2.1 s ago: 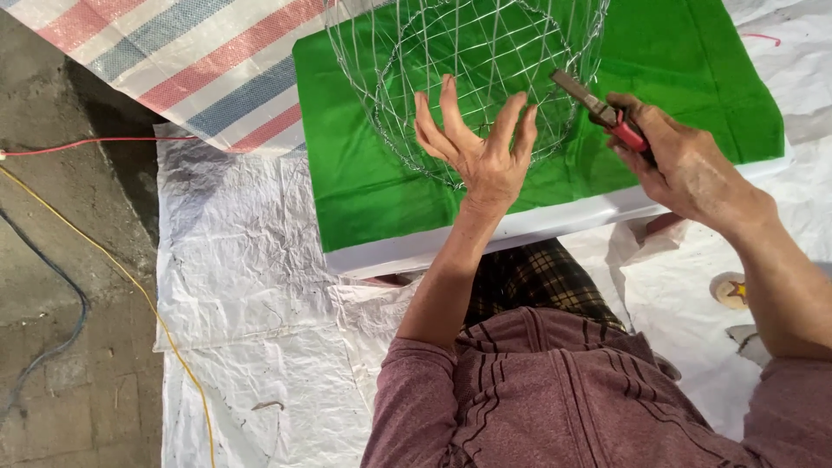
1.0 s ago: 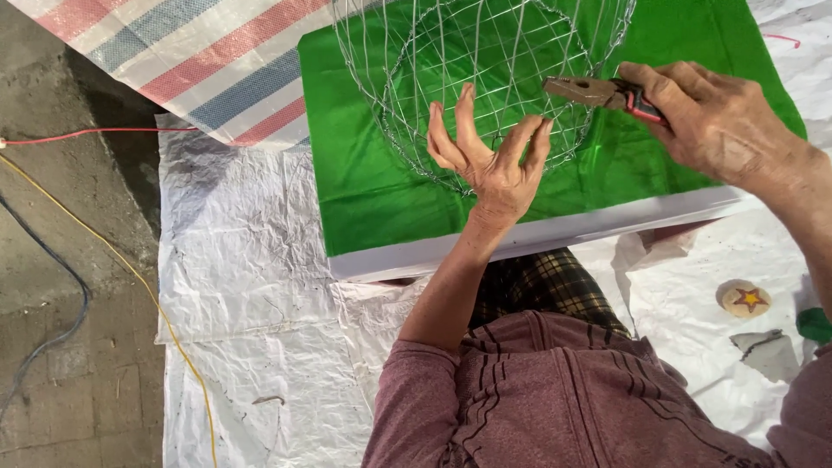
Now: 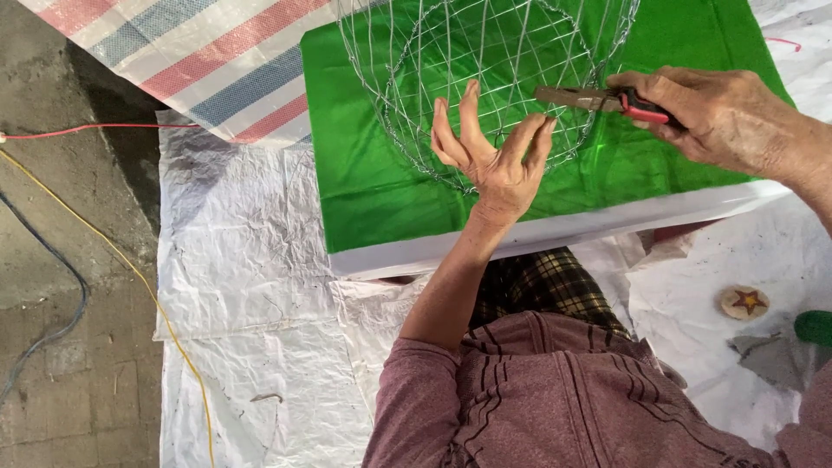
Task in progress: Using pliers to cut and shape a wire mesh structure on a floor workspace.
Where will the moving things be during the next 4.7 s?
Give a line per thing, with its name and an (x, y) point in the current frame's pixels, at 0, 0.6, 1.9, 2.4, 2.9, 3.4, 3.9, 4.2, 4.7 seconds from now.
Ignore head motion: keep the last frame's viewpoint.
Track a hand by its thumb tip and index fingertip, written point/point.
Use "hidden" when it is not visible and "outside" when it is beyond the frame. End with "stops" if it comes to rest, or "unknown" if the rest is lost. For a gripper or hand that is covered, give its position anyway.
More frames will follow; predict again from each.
wire mesh basket: (487, 73) (487, 66) (501, 64) (514, 69) (512, 76) (508, 73) (518, 67) (513, 58) (511, 65)
red and black pliers: (616, 101) (656, 120) (650, 11) (689, 39) (644, 51) (716, 56) (568, 158) (553, 155) (548, 148)
left hand: (553, 117)/(544, 117) (551, 118)/(535, 115) (399, 53)/(394, 30) outside (361, 30)/(337, 1) (489, 91)/(458, 71) (488, 93)/(467, 83) (486, 98)/(469, 87) (487, 106)/(488, 105)
right hand: (667, 126)/(619, 81) (647, 156)/(653, 102) outside (702, 6)/outside (664, 11)/(652, 10) (683, 67)/(727, 11) (565, 197)/(557, 165) (554, 196)/(545, 161) (550, 194)/(537, 151)

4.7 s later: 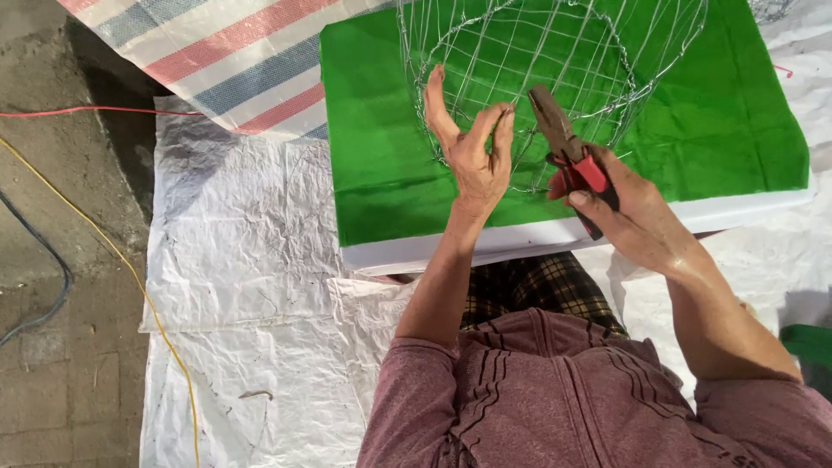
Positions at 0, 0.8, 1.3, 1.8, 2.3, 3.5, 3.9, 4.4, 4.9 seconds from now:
red and black pliers: (573, 155) (574, 145) (567, 143) (552, 161) (520, 160) (517, 160) (508, 167) stops
left hand: (512, 111)/(513, 109) (515, 112)/(510, 124) (509, 109)/(506, 124) (510, 110)/(503, 103) (510, 109)/(504, 112) (517, 122)/(506, 121) (516, 112)/(503, 113) (504, 138)/(507, 117) (501, 144)/(503, 121)
right hand: (572, 200)/(561, 158) (579, 183)/(586, 136) (579, 177)/(585, 136) (555, 204)/(537, 170) (526, 193)/(501, 174) (510, 200)/(495, 174) (515, 202)/(497, 190) (507, 208)/(488, 170) (501, 208)/(492, 178)

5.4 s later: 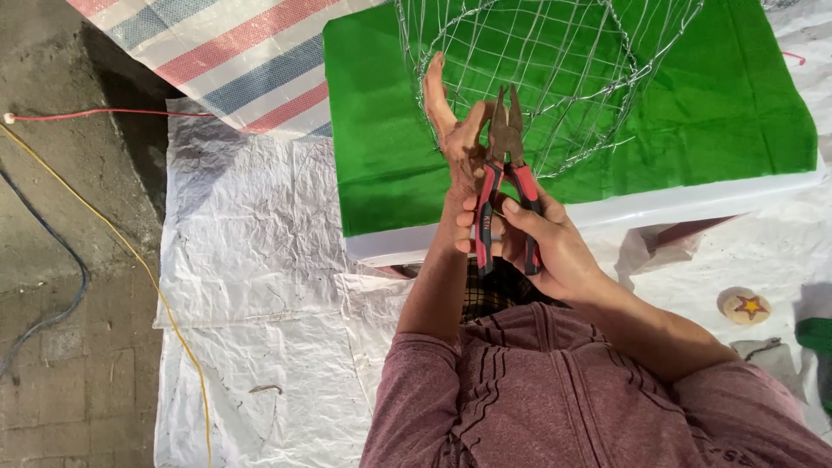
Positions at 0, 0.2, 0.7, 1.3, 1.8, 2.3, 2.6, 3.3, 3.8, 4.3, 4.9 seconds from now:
red and black pliers: (506, 162) (506, 162) (506, 162) (545, 183) (550, 155) (555, 104) (552, 101) (545, 104) (542, 115) (531, 140) (564, 162)
left hand: (493, 103)/(476, 83) (511, 111)/(504, 109) (496, 102)/(463, 78) (501, 108)/(502, 109) (508, 73)/(488, 62) (515, 54)/(513, 49) (515, 52)/(512, 45) (516, 55)/(514, 53) (526, 76)/(520, 57) (526, 62)/(517, 59) (505, 77)/(494, 70)
right hand: (506, 205)/(486, 181) (506, 204)/(491, 182) (501, 203)/(491, 189) (548, 225)/(524, 193) (563, 203)/(527, 172) (575, 155)/(530, 121) (574, 154)/(527, 116) (558, 157)/(526, 121) (547, 163)/(524, 139) (546, 187)/(515, 152) (574, 205)/(543, 171)

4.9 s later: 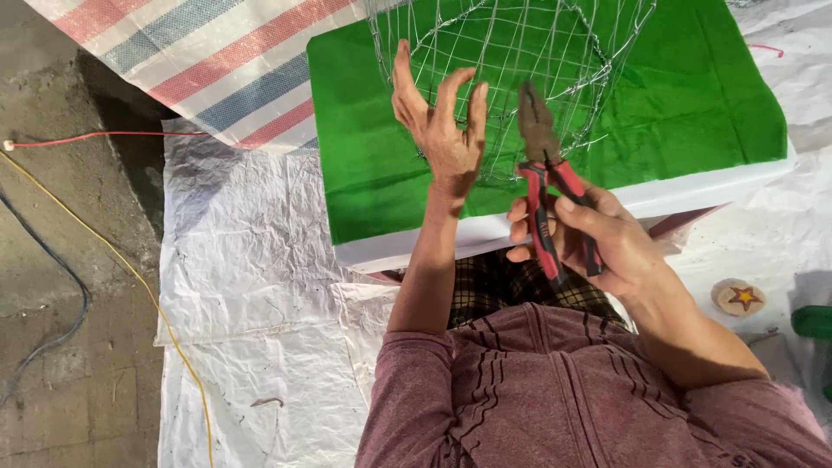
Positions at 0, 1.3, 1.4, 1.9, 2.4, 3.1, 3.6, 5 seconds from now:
red and black pliers: (545, 162) (502, 140) (503, 140) (504, 134) (500, 126) (493, 134) (517, 174) (572, 164)
left hand: (484, 81)/(473, 74) (482, 98)/(482, 95) (481, 99)/(483, 94) (482, 100)/(482, 99) (481, 119)/(486, 98) (474, 123)/(480, 97) (482, 96)/(477, 92) (538, 103)/(522, 98)
right hand: (556, 205)/(525, 172) (512, 181)/(491, 165) (510, 182)/(490, 165) (519, 172)/(492, 159) (516, 164)/(486, 147) (512, 176)/(491, 159) (529, 223)/(505, 203) (595, 204)/(556, 176)

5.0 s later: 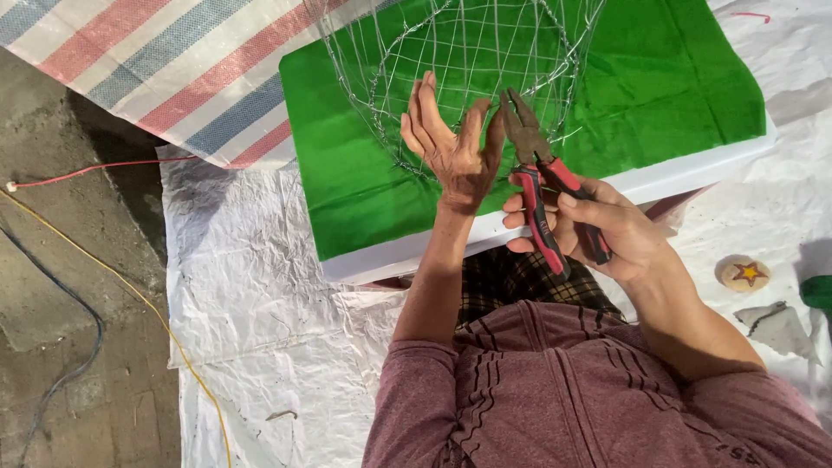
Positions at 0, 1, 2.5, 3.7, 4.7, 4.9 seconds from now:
red and black pliers: (537, 165) (533, 160) (606, 117) (593, 102) (586, 93) (584, 94)
right hand: (561, 205)/(524, 178) (544, 200)/(526, 187) (620, 156)/(583, 125) (596, 139)/(570, 110) (582, 121)/(565, 116) (578, 126)/(566, 119)

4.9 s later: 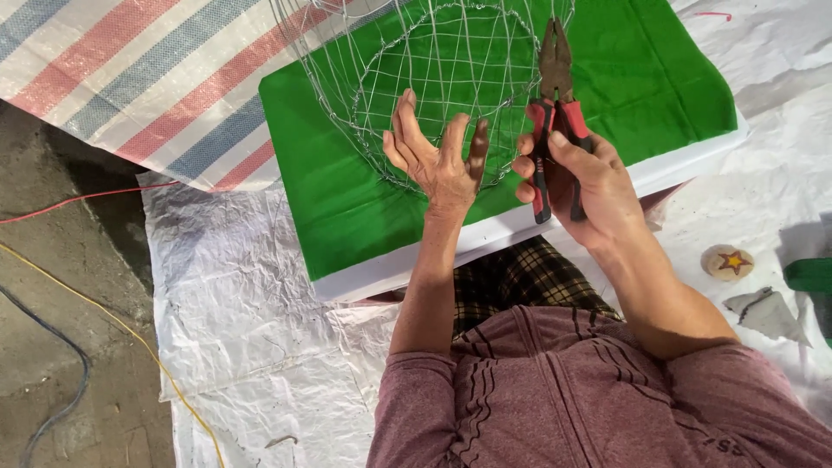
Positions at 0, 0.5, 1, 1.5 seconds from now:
red and black pliers: (555, 101) (559, 102) (556, 103) (560, 73)
right hand: (552, 132)/(540, 126) (558, 135)/(536, 114) (556, 138)/(538, 123) (564, 114)/(535, 85)

